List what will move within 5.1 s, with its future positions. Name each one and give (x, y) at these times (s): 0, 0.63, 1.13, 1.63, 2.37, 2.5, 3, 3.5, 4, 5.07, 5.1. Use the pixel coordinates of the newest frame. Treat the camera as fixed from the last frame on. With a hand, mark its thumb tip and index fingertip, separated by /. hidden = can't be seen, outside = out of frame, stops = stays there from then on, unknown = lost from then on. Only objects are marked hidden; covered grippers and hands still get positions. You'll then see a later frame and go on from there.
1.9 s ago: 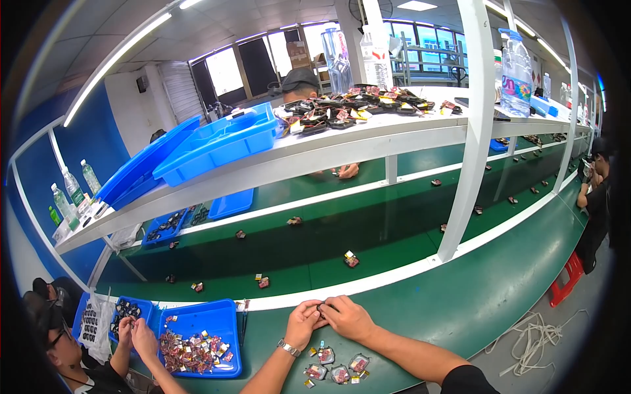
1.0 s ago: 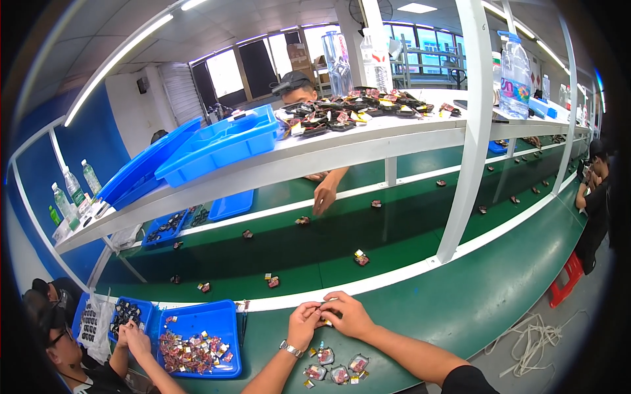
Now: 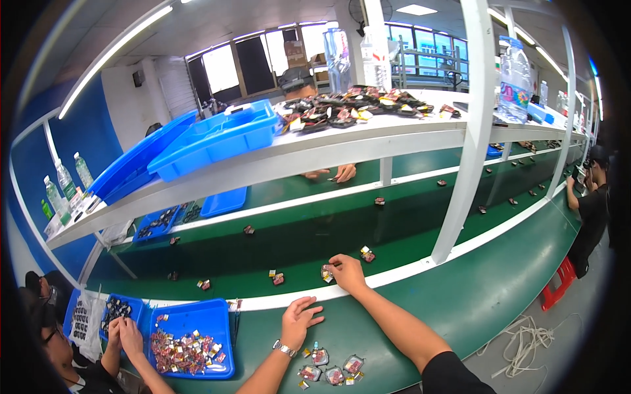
small black watch casing with circuit board and battery: (329, 271) (368, 254) stops
small black watch casing with circuit board and battery: (368, 255) (318, 322) (312, 329) (302, 316) (315, 312) (317, 315) (319, 311) (321, 309) (314, 307) (303, 305) (302, 305)
right hand: (329, 269)/(332, 264) (333, 312)/(329, 288) (315, 313)/(317, 303) (322, 314)/(318, 307) (323, 319)/(321, 314) (322, 322)/(320, 317) (319, 317)/(318, 312) (318, 320)/(315, 314) (319, 317)/(315, 312) stops

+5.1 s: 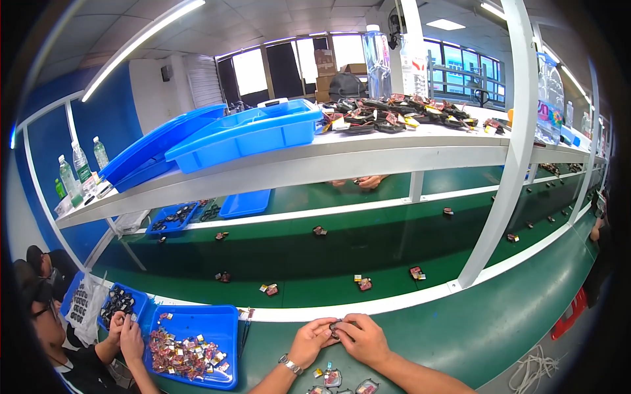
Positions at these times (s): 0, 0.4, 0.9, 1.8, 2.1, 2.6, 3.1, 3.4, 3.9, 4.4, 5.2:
small black watch casing with circuit board and battery: (334, 328) (337, 332) (344, 337) (448, 287) stops
small black watch casing with circuit board and battery: (365, 284) (365, 284) (365, 284) (399, 290) (340, 348) (334, 344) (337, 346) (345, 342) (348, 342) (350, 338) (338, 341)
left hand: (329, 330)/(335, 320) (331, 331)/(336, 322) (334, 330)/(336, 323) (326, 322)/(331, 317) (318, 316)/(334, 316) (331, 327)/(336, 315) (333, 336)/(336, 319) (331, 333)/(335, 320) (326, 328)/(332, 319) stops
right hand: (339, 332)/(340, 326) (339, 332)/(341, 326) (340, 330)/(340, 322) (380, 287)/(394, 274) (346, 332)/(345, 310) (345, 338)/(342, 332) (340, 335)/(339, 329) (338, 337)/(336, 333) (335, 334)/(333, 328) (334, 335)/(331, 328) (336, 331)/(336, 326)

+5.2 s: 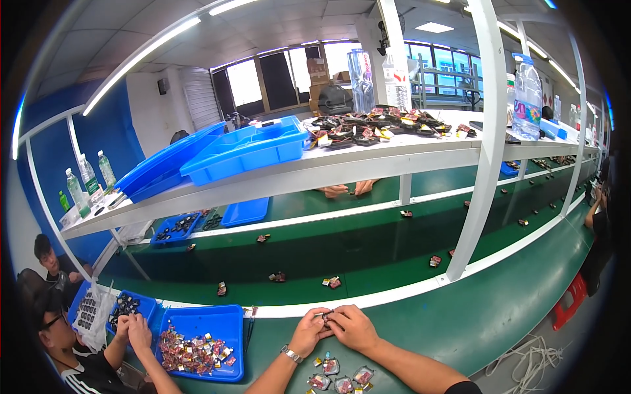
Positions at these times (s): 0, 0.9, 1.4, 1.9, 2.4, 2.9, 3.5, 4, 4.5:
small black watch casing with circuit board and battery: (327, 318) (334, 315) (378, 262) (397, 272) stops
small black watch casing with circuit board and battery: (333, 283) (333, 283) (333, 283) (333, 315) (325, 322) (330, 323) (339, 323) (342, 318) (341, 316)
right hand: (332, 323)/(332, 318) (334, 319)/(337, 313) (375, 266)/(383, 258) (348, 316)/(343, 292) (340, 328)/(332, 317) (341, 330)/(339, 325) (338, 332)/(335, 328) (333, 331)/(331, 325) (332, 331)/(328, 324)

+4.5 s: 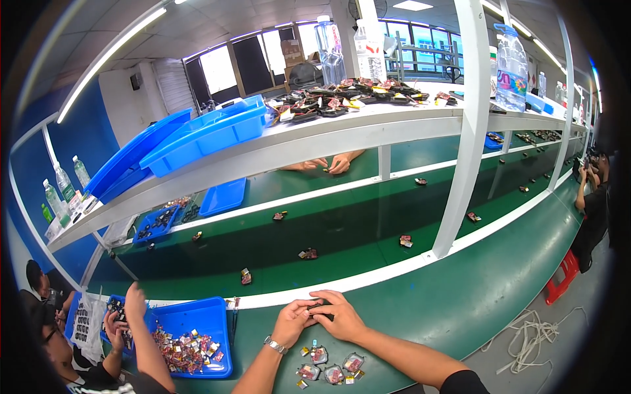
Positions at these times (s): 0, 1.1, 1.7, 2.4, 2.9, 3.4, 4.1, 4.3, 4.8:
small black watch casing with circuit board and battery: (317, 306) (312, 307) (312, 309) (317, 309) (317, 307) (355, 241) (379, 253) stops
small black watch casing with circuit board and battery: (309, 254) (309, 254) (309, 254) (309, 254) (309, 254) (309, 254) (294, 345) (289, 335) (285, 295)
right hand: (316, 317)/(311, 311) (319, 314)/(317, 308) (320, 313)/(319, 308) (321, 307)/(321, 300) (323, 305)/(323, 299) (356, 250)/(359, 231) (332, 316)/(313, 292) (322, 312)/(315, 300) (324, 312)/(320, 304)

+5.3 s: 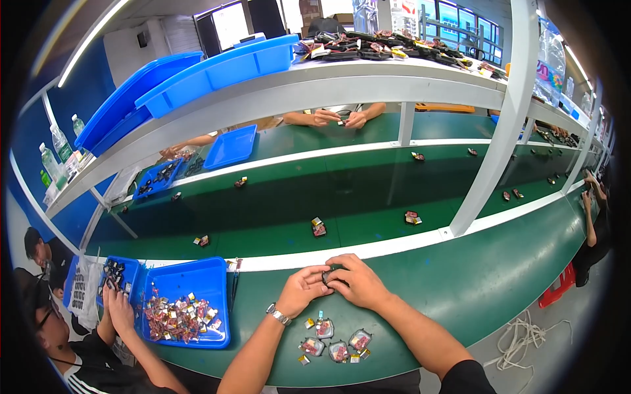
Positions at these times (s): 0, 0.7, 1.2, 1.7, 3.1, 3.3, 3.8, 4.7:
small black watch casing with circuit board and battery: (329, 276) (335, 280) (341, 277) (344, 284) (350, 276) (351, 272) (346, 276) (336, 284)

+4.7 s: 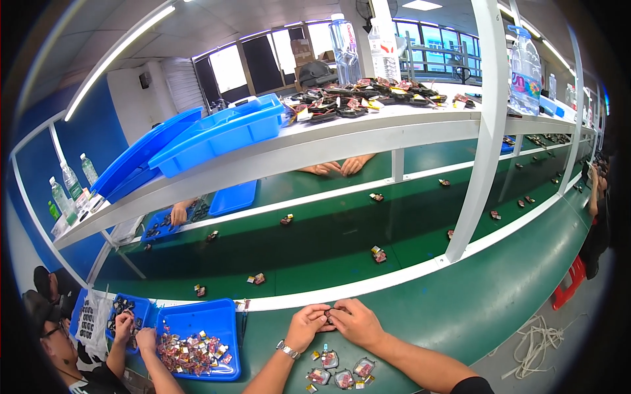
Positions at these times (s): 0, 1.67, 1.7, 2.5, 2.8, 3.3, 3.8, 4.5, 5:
small black watch casing with circuit board and battery: (328, 315) (356, 268) stops
small black watch casing with circuit board and battery: (379, 255) (356, 298) (346, 312) (334, 319) (335, 317) (340, 315) (348, 312) (351, 310) (355, 308)
right hand: (334, 319)/(333, 313) (362, 300)/(360, 274) (356, 309)/(351, 282) (341, 327)/(340, 319) (339, 323)/(338, 318) (337, 324)/(336, 319) (334, 323)/(332, 317) stops

